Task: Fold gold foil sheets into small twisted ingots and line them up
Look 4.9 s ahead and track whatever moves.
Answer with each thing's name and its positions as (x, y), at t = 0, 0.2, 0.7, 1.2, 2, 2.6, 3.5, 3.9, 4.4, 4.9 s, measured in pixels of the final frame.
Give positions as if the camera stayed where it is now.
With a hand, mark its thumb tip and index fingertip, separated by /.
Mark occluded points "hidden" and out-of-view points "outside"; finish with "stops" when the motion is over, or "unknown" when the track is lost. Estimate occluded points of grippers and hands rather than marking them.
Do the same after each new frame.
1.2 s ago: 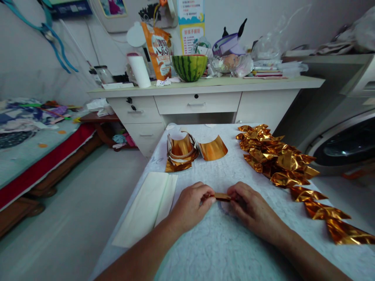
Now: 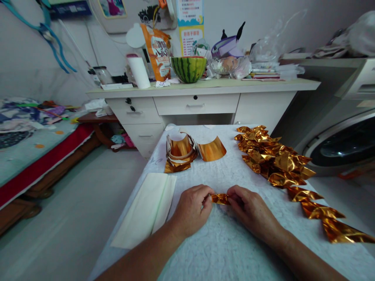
folded gold foil ingot: (220, 199) (221, 199) (224, 205) (225, 199) (226, 205) (227, 209) (225, 209) (227, 210) (228, 209) (225, 196)
left hand: (208, 199)/(216, 199) (208, 198)/(215, 196) (214, 194)/(214, 196) (216, 201)/(215, 197) (218, 208)/(215, 204) (220, 212)/(215, 207) (221, 208)/(215, 203) (221, 210)/(215, 203) (219, 208)/(218, 203) (211, 202)/(221, 206)
right hand: (229, 200)/(228, 202) (230, 199)/(228, 200) (234, 209)/(232, 207) (238, 203)/(235, 200) (239, 207)/(235, 205) (238, 211)/(238, 211) (234, 208)/(236, 209) (236, 208)/(239, 210) (236, 203)/(239, 207) (236, 192)/(235, 190)

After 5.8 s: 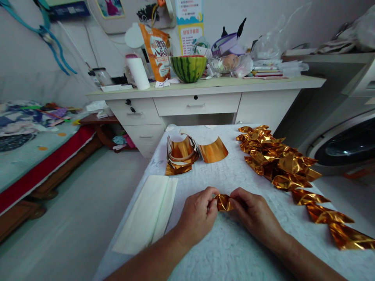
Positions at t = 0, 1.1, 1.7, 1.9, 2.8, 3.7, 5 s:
left hand: (213, 202)/(222, 199) (217, 201)/(224, 203) (214, 203)/(225, 197) (214, 203)/(224, 196) (212, 200)/(217, 197) (213, 205)/(219, 201) (224, 209)/(218, 204)
right hand: (230, 200)/(230, 207) (232, 198)/(231, 204) (232, 201)/(229, 205) (232, 201)/(224, 194) (235, 200)/(233, 202) (236, 190)/(236, 193) (237, 205)/(235, 204)

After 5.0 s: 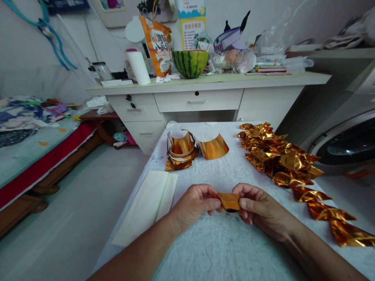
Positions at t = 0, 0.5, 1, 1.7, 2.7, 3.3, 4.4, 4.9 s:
left hand: (224, 204)/(218, 200) (228, 214)/(219, 209) (225, 214)/(217, 206) (215, 201)/(221, 206) (215, 199)/(221, 195) (213, 199)/(221, 196) (213, 195)/(220, 192) (216, 195)/(220, 190)
right hand: (238, 201)/(235, 200) (237, 204)/(235, 203) (241, 202)/(237, 200) (239, 188)/(235, 183) (232, 198)/(230, 203) (233, 197)/(233, 201) (233, 201)/(231, 205) (235, 194)/(232, 193)

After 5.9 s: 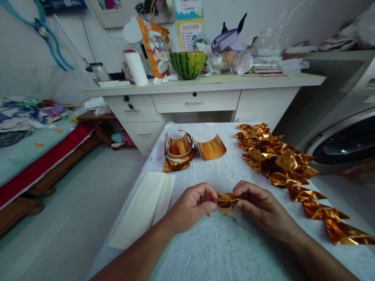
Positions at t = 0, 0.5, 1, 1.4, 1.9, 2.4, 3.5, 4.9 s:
folded gold foil ingot: (226, 201) (227, 196) (226, 197) (242, 183) (255, 161) (255, 161) hidden hidden
left hand: (219, 206)/(215, 202) (214, 207)/(214, 207) (211, 207)/(222, 205) (210, 205)/(212, 173) (210, 208)/(216, 177) (211, 211)/(219, 180) (205, 199)/(216, 192) (207, 202)/(217, 196)
right hand: (236, 200)/(235, 199) (238, 200)/(233, 190) (235, 192)/(237, 194) (252, 183)/(253, 187) (265, 172)/(267, 157) (263, 168)/(278, 150) (224, 161)/(228, 163) (224, 149)/(226, 157)

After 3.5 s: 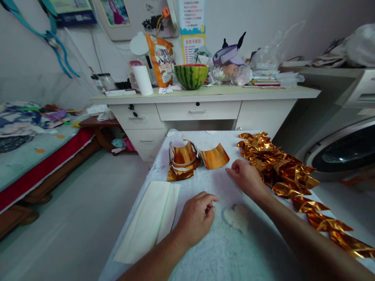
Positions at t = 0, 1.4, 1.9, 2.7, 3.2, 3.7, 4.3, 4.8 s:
gold foil sheet with white backing: (214, 157) (216, 156) (218, 158) (228, 170) (223, 176) (228, 203) (225, 230) (224, 230)
left hand: (210, 210)/(221, 202) (212, 212)/(222, 206) (213, 213)/(223, 208) (212, 198)/(211, 208) (211, 193)/(208, 188) (195, 181)/(201, 180) (208, 202)/(214, 192) (209, 207)/(218, 206)
right hand: (228, 170)/(231, 172) (227, 158)/(229, 166) (231, 162)/(230, 160) (243, 175)/(246, 183) (244, 182)/(244, 182) (246, 201)/(243, 201) (251, 244)/(228, 234) (257, 248)/(222, 228)

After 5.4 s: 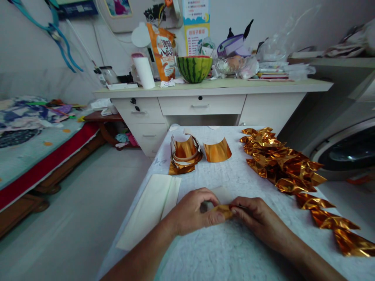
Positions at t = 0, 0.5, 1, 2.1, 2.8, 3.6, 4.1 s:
gold foil sheet with white backing: (221, 206) (219, 205) (218, 205) (229, 207) (232, 204) stops
left hand: (225, 215)/(224, 213) (210, 203)/(211, 200) (210, 204)/(209, 197) (220, 205)/(217, 203) (219, 199)/(216, 201) (216, 193)/(215, 197) (214, 192)/(214, 196)
right hand: (230, 209)/(230, 220) (232, 199)/(229, 191) (232, 201)/(226, 185) (238, 196)/(241, 201) (243, 191)/(243, 196) (242, 191)/(244, 198) (241, 191)/(244, 199)

